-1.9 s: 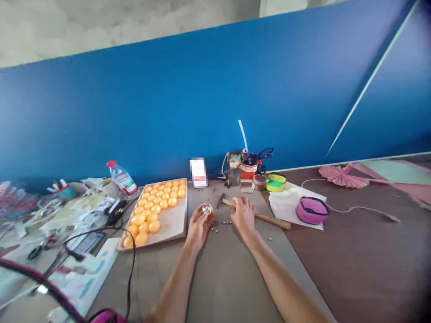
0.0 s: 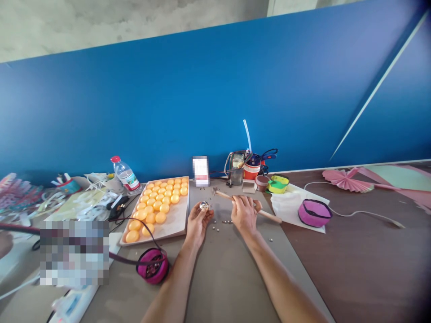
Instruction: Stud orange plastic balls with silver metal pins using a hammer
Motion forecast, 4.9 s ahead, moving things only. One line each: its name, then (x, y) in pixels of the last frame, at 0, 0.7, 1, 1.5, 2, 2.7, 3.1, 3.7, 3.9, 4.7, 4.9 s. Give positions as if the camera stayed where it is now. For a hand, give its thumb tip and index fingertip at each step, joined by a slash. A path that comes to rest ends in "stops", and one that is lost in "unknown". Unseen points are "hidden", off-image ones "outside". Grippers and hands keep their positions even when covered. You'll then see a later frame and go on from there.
wooden-handled hammer: (245, 205) (251, 211) stops
orange ball with silver studs: (204, 207) (205, 208) (206, 208) (206, 208) (208, 209) (211, 210) stops
silver metal pin: (225, 221) (225, 221) (222, 218) (219, 214) (216, 210) (214, 208) hidden hidden hidden hidden hidden
left hand: (206, 208)/(203, 203) (201, 206)/(204, 203) (202, 207)/(203, 203) (204, 207)/(204, 203) (206, 208)/(206, 204) (211, 211)/(211, 206) stops
right hand: (235, 202)/(232, 198) (238, 208)/(234, 206) (228, 213)/(225, 212) (224, 219)/(223, 221) (220, 211)/(218, 211) (217, 211)/(216, 213) (217, 212)/(216, 214) (217, 211)/(217, 214) stops

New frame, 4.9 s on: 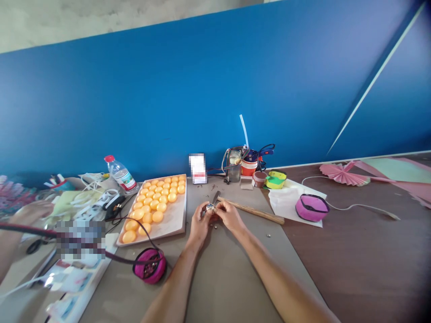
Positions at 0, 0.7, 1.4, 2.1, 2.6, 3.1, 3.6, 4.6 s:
orange ball with silver studs: (210, 209) (206, 207) (205, 207) (201, 206) (202, 206) (205, 206) (209, 209) (211, 209)
left hand: (211, 210)/(209, 204) (201, 205)/(203, 201) (205, 207)/(203, 202) (198, 205)/(198, 198) (198, 205)/(199, 199) (206, 207)/(204, 200) (210, 209)/(208, 201) (212, 212)/(211, 203)
right hand: (215, 209)/(217, 211) (218, 215)/(215, 213) (217, 219)/(217, 222) (211, 226)/(212, 223) (218, 215)/(214, 218) (219, 203)/(216, 203) (217, 207)/(216, 209) (216, 211)/(217, 211)

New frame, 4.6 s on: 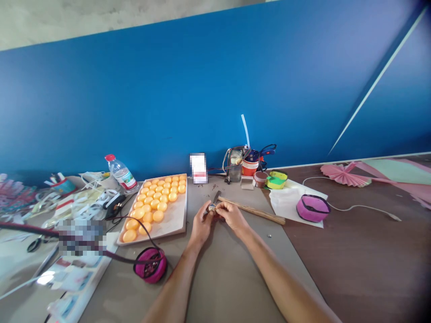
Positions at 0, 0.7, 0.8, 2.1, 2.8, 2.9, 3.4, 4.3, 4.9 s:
wooden-handled hammer: (249, 209) (249, 209) (249, 209) (246, 205) (233, 207) stops
orange ball with silver studs: (211, 209) (211, 209) (212, 208) (203, 205) stops
left hand: (213, 212)/(211, 202) (213, 212)/(210, 203) (213, 213)/(211, 203) (206, 208)/(201, 200) (203, 206)/(201, 201) (203, 205)/(201, 200) (204, 205)/(201, 201) (197, 204)/(198, 197) (198, 205)/(198, 196)
right hand: (217, 211)/(218, 211) (218, 211)/(218, 212) (218, 211)/(219, 212) (236, 200)/(233, 197) (227, 204)/(222, 203) stops

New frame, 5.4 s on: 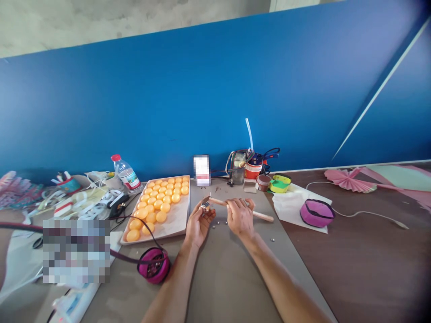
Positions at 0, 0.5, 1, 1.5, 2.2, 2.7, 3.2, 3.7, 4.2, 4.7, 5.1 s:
wooden-handled hammer: (238, 208) (248, 209) (248, 212) stops
orange ball with silver studs: (205, 208) (206, 208) (207, 210) (204, 210) (207, 210) (211, 210) stops
silver metal pin: hidden (226, 222) (226, 222) (223, 214) (219, 203) (218, 207) (220, 207) (222, 206) (220, 206) (218, 207) hidden
left hand: (203, 207)/(205, 200) (205, 208)/(204, 203) (204, 206)/(206, 203) (200, 204)/(206, 202) (205, 206)/(206, 199) (210, 208)/(210, 200) (210, 209)/(211, 201) (210, 209)/(212, 202) (211, 210)/(212, 202) (212, 211)/(213, 202) (213, 211)/(215, 205)
right hand: (231, 205)/(226, 205) (236, 205)/(233, 204) (232, 211)/(227, 211) (227, 219)/(224, 222) (225, 207)/(221, 207) (224, 211)/(220, 210) (223, 208)/(222, 208) (225, 205)/(224, 207) (223, 209)/(222, 204) (220, 209)/(221, 209) (219, 211)/(220, 212)

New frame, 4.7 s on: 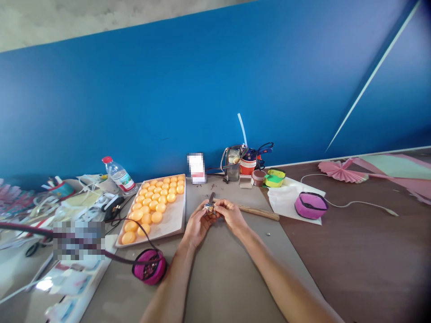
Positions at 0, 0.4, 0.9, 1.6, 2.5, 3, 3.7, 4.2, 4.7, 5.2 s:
wooden-handled hammer: (244, 209) (244, 209) (244, 209) (244, 209) (244, 209) (230, 207) (230, 208) (231, 202) (231, 206) (240, 202)
orange ball with silver studs: (209, 209) (209, 208) (209, 208) (210, 209) (204, 209) (198, 209) (196, 209) (196, 208) stops
left hand: (207, 209)/(208, 201) (208, 209)/(210, 203) (208, 209)/(210, 203) (210, 211)/(211, 204) (197, 204)/(206, 206) (192, 202)/(200, 206) stops
right hand: (215, 207)/(216, 206) (214, 209)/(215, 210) (214, 209)/(217, 210) (213, 211)/(217, 211) (234, 208)/(230, 204) (223, 205)/(219, 203) (225, 205)/(220, 205) (228, 203)/(223, 201) (225, 204)/(221, 204) (232, 199)/(228, 195)

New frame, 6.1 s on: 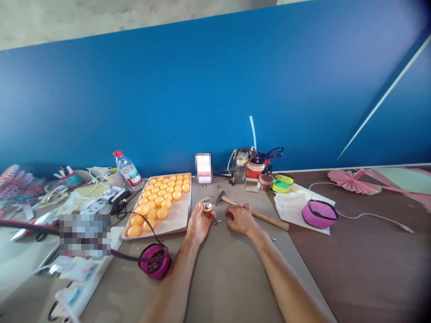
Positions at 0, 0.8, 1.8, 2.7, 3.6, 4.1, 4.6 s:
wooden-handled hammer: (253, 213) (253, 213) (253, 213) (253, 213) (253, 211) (235, 205) (235, 208)
left hand: (203, 203)/(207, 199) (208, 205)/(212, 202) (211, 207)/(213, 203) (212, 207)/(215, 204) (202, 202)/(211, 202) (199, 201)/(208, 204) (197, 201)/(206, 205)
right hand: (231, 218)/(227, 217) (221, 210)/(220, 209) (218, 212)/(219, 213) (218, 210)/(221, 211) (244, 208)/(240, 206) (232, 206)/(227, 202) (230, 207)/(225, 205)

